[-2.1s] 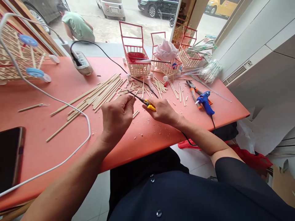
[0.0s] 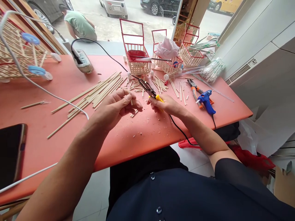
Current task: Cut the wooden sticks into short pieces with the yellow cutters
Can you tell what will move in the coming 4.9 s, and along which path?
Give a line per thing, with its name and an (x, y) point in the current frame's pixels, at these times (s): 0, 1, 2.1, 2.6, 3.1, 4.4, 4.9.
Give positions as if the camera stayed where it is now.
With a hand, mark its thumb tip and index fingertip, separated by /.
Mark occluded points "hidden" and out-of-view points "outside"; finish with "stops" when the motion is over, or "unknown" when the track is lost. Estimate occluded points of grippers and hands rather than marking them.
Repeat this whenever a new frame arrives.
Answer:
short wooden stick piece: (130, 98) (129, 116) (128, 117) (128, 115) (126, 118) (129, 113) (130, 111)
left hand: (140, 96)/(134, 101) (133, 110)/(133, 110) (131, 110)/(134, 109) (133, 117)/(135, 111) (126, 113)/(128, 113) (129, 111)/(129, 113) (127, 109)/(132, 106)

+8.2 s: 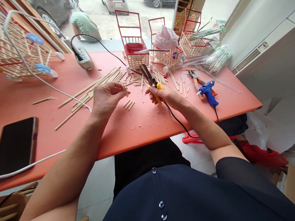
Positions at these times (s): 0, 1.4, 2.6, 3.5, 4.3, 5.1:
yellow-handled cutters: (153, 83) (148, 88) (153, 83) (153, 81) (152, 87) (150, 84)
short wooden stick: (124, 89) (140, 97) (147, 101) (144, 95) (146, 103) (139, 91)
short wooden stick piece: (126, 92) (143, 102) (148, 103) (145, 98) (147, 104) (138, 92)
left hand: (130, 93)/(127, 91) (150, 104)/(142, 91) (150, 104)/(146, 100) (151, 100)/(147, 102) (152, 102)/(149, 107) (146, 97)/(141, 99)
right hand: (141, 84)/(146, 94) (141, 101)/(143, 95) (142, 98)/(146, 92) (140, 97)/(146, 93) (142, 99)/(148, 98) (140, 95)/(147, 95)

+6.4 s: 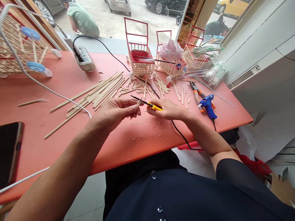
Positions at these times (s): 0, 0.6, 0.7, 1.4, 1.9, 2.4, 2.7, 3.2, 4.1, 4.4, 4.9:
short wooden stick: (139, 102) (139, 104) (139, 104) (139, 104) (140, 104) (139, 104) (139, 105) (121, 98) (140, 102) stops
left hand: (145, 109)/(140, 109) (145, 110)/(141, 109) (145, 110)/(141, 109) (145, 110)/(140, 110) (146, 111)/(142, 108) (145, 111)/(141, 108) (144, 113)/(141, 110) (126, 105)/(124, 107) (141, 103)/(142, 106) (138, 102)/(137, 112) (145, 103)/(140, 109)
right hand: (144, 112)/(151, 112) (142, 113)/(152, 112) (142, 113)/(152, 112) (144, 114)/(155, 112) (143, 113)/(152, 112) (143, 113)/(154, 113) (142, 115)/(156, 114) (143, 110)/(159, 111) (143, 111)/(156, 112) (140, 111)/(153, 112) (141, 111)/(151, 112)

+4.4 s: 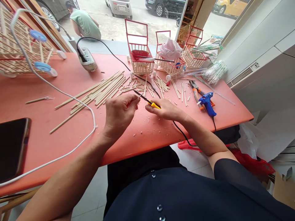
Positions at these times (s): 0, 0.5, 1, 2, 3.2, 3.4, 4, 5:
left hand: (138, 99)/(137, 108) (145, 99)/(140, 106) (147, 101)/(144, 103) (148, 102)/(144, 105) (143, 100)/(143, 106) (145, 99)/(142, 105) (147, 98)/(144, 101) (148, 101)/(142, 104)
right hand: (139, 107)/(153, 110) (141, 107)/(150, 109) (142, 108)/(149, 109) (142, 111)/(155, 110) (142, 109)/(148, 110) (143, 109)/(146, 109) (143, 109)/(149, 108) (142, 110)/(156, 109)

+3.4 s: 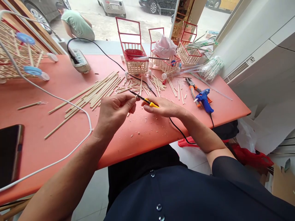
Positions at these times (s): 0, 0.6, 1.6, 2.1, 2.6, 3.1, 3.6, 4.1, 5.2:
right hand: (139, 109)/(143, 108) (138, 109)/(145, 108) (138, 110)/(152, 108) (137, 108)/(152, 107) (136, 109)/(146, 110) (137, 108)/(146, 109) (137, 109)/(150, 108) (136, 106)/(151, 106) (138, 108)/(148, 104)

